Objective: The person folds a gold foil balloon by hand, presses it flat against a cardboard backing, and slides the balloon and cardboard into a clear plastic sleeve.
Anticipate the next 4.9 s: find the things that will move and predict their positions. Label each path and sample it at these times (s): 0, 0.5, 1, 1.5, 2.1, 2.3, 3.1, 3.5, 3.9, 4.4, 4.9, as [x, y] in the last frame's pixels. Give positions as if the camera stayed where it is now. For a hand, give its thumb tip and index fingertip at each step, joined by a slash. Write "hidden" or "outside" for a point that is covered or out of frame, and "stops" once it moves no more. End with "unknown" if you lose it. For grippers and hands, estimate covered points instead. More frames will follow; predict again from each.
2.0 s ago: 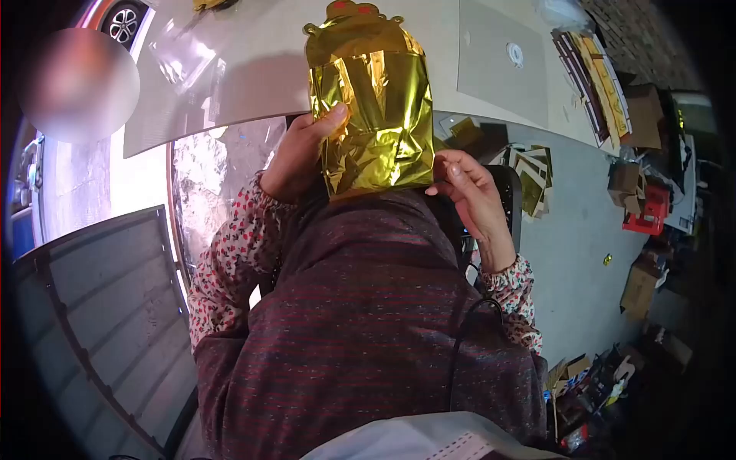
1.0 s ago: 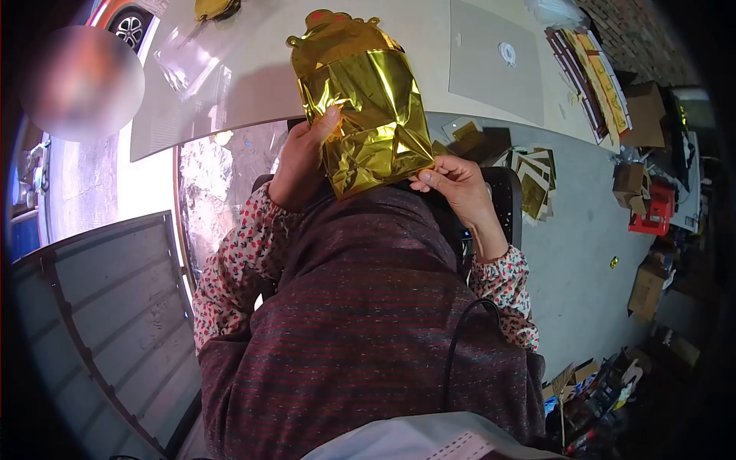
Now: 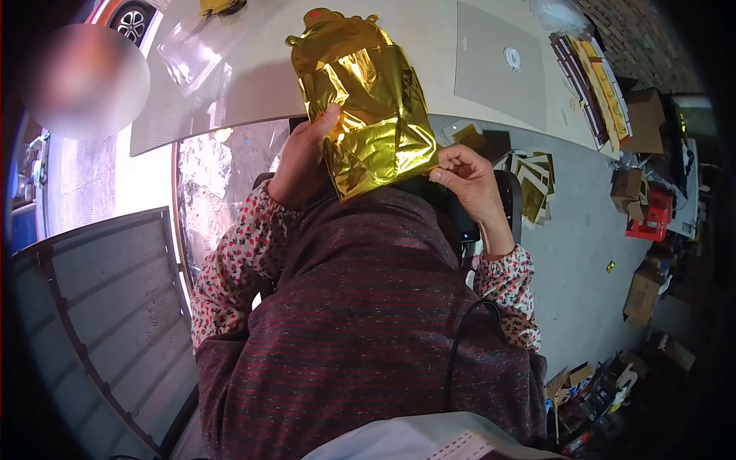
left hand: [335, 109]/[360, 119] [332, 106]/[358, 119] [336, 107]/[360, 118] [337, 108]/[361, 115] [338, 108]/[360, 115] [336, 107]/[361, 114] [334, 109]/[358, 120] [332, 108]/[354, 117] [336, 110]/[353, 119] [334, 110]/[351, 122] [331, 109]/[344, 130]
right hand: [431, 172]/[432, 163] [433, 173]/[435, 169] [424, 174]/[426, 174] [435, 148]/[431, 155] [441, 148]/[430, 147] [434, 154]/[425, 154] [442, 141]/[424, 148] [430, 143]/[420, 150] [425, 148]/[421, 156] [419, 139]/[420, 149] [418, 142]/[412, 142]

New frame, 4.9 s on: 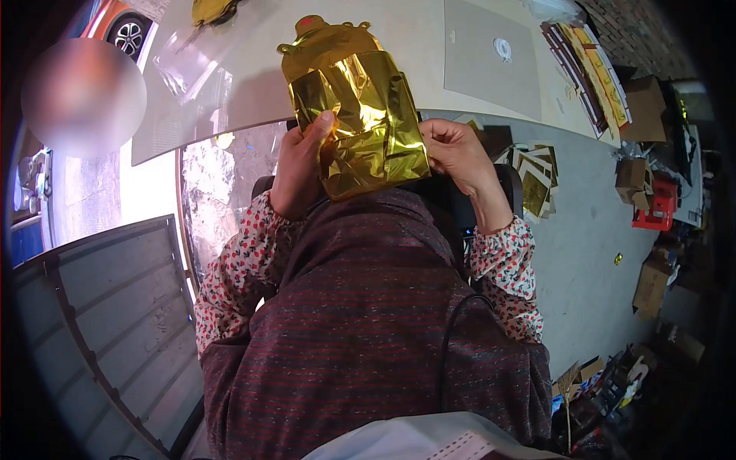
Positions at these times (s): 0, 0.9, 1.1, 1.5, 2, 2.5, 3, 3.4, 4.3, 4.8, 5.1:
left hand: [324, 111]/[338, 131] [327, 106]/[334, 129] [324, 113]/[327, 137] [319, 115]/[323, 138] [321, 114]/[339, 125] [327, 117]/[346, 128] [319, 163]/[334, 159] [316, 151]/[326, 150] [313, 144]/[321, 143] [320, 137]/[331, 138] [324, 139]/[330, 148]
right hand: [411, 139]/[406, 139] [413, 137]/[417, 138] [409, 148]/[412, 146] [414, 153]/[409, 141] [414, 150]/[413, 137] [412, 160]/[412, 160] [416, 151]/[413, 150] [416, 149]/[414, 147] [413, 149]/[413, 151] stops

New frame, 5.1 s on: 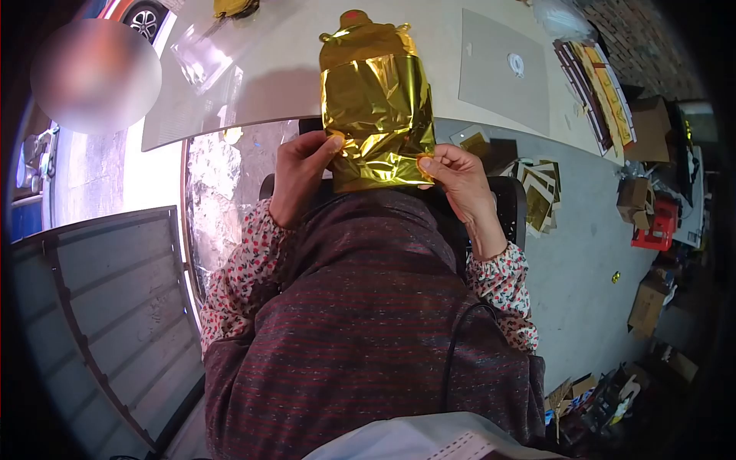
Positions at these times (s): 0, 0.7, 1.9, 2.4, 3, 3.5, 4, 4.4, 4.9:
gold foil balloon: [375, 108] [377, 113] [382, 119] [382, 124] stops
left hand: [339, 139]/[345, 148] [337, 140]/[343, 151] [339, 154]/[348, 155] [346, 164]/[354, 151] [344, 145]/[357, 153] [339, 143]/[355, 150] [338, 144]/[330, 126] [341, 147]/[348, 135] [337, 148]/[344, 125]
right hand: [423, 160]/[421, 161] [424, 154]/[419, 155] [433, 134]/[425, 135] [429, 129]/[421, 134] [431, 125]/[419, 137] [431, 130]/[420, 137] [429, 130]/[437, 125] [429, 136]/[424, 126] [427, 142]/[423, 123]

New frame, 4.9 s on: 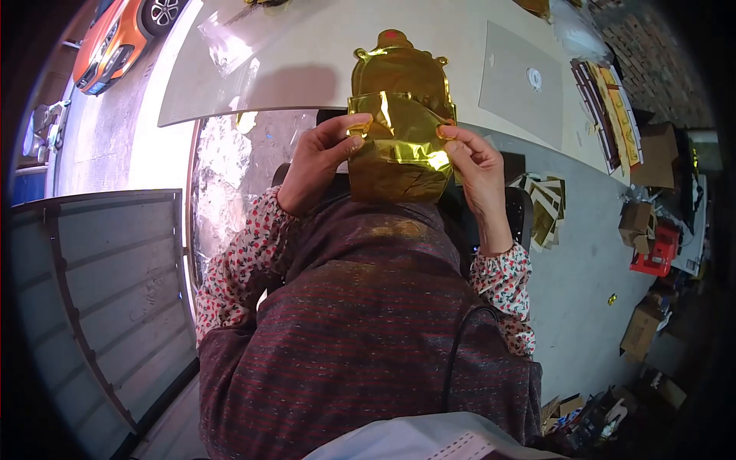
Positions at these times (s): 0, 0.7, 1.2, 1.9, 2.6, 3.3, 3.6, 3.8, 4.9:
gold foil balloon: [400, 127] [409, 153] [403, 196] [404, 111] [401, 105] [394, 99] [396, 97] [392, 95] [384, 94]
left hand: [358, 142]/[367, 121] [363, 169]/[374, 151] [361, 160]/[381, 152] [361, 73]/[370, 68] [362, 69]/[366, 57] [357, 61]/[360, 54] [357, 63]/[360, 55] [359, 63]/[362, 54] [383, 74]/[391, 42]
right hand: [446, 145]/[443, 126] [454, 188]/[455, 167] [456, 185]/[451, 167] [442, 86]/[442, 78] [443, 80]/[442, 72] [438, 78]/[439, 72] [460, 60]/[462, 50] [411, 79]/[420, 43] unknown

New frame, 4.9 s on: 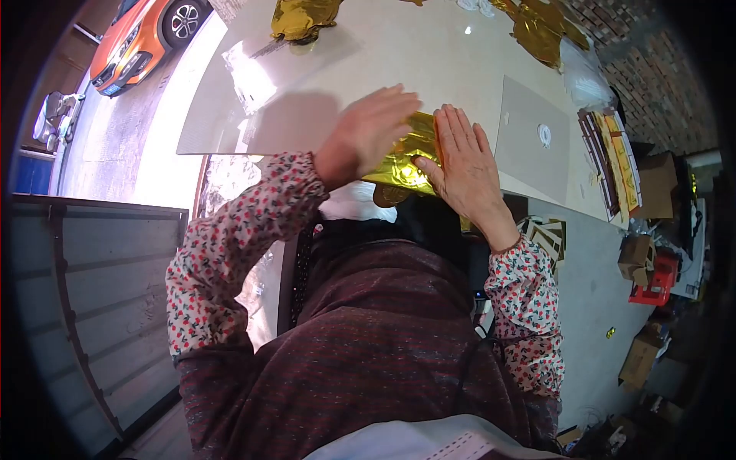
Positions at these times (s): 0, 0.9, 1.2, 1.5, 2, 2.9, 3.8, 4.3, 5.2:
gold foil balloon: [405, 154] [405, 147] [408, 146] [420, 139] [424, 111] [486, 149] [504, 141] [499, 142] [494, 145]
left hand: [405, 133]/[415, 102] [400, 123]/[391, 113] [405, 126]/[395, 117] [411, 108]/[403, 98] [436, 62]/[430, 69] [524, 108]/[509, 110] [427, 120]/[484, 93] [443, 113]/[495, 96] [448, 141]/[471, 144]

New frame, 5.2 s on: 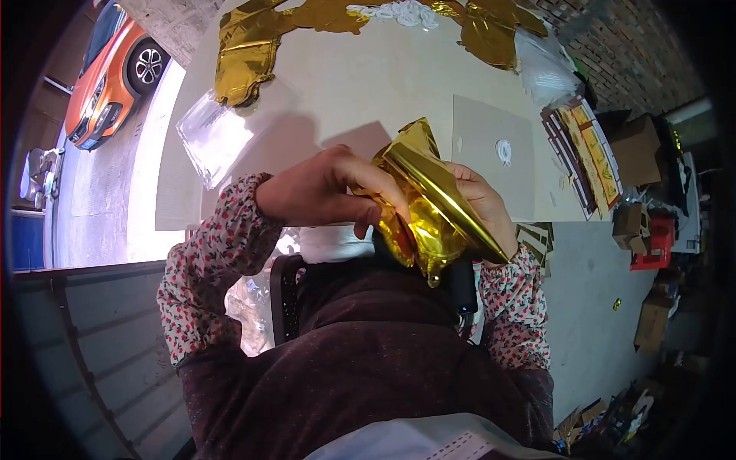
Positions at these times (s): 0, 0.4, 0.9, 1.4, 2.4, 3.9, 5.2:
gold foil balloon: [435, 200] [432, 194] [412, 176] [405, 165] [442, 177] [502, 154] [496, 154]
left hand: [381, 216]/[405, 214] [393, 207]/[386, 206] [397, 152]/[383, 115] [399, 163]/[381, 140] [414, 160]/[420, 169] [500, 132]/[489, 146] [470, 185]/[487, 115]
right hand: [443, 175]/[420, 166] [438, 174]/[418, 168] [432, 162]/[415, 150] [422, 166]/[407, 154] [481, 179]/[466, 177] [496, 169]/[513, 142] [491, 171]/[512, 139]

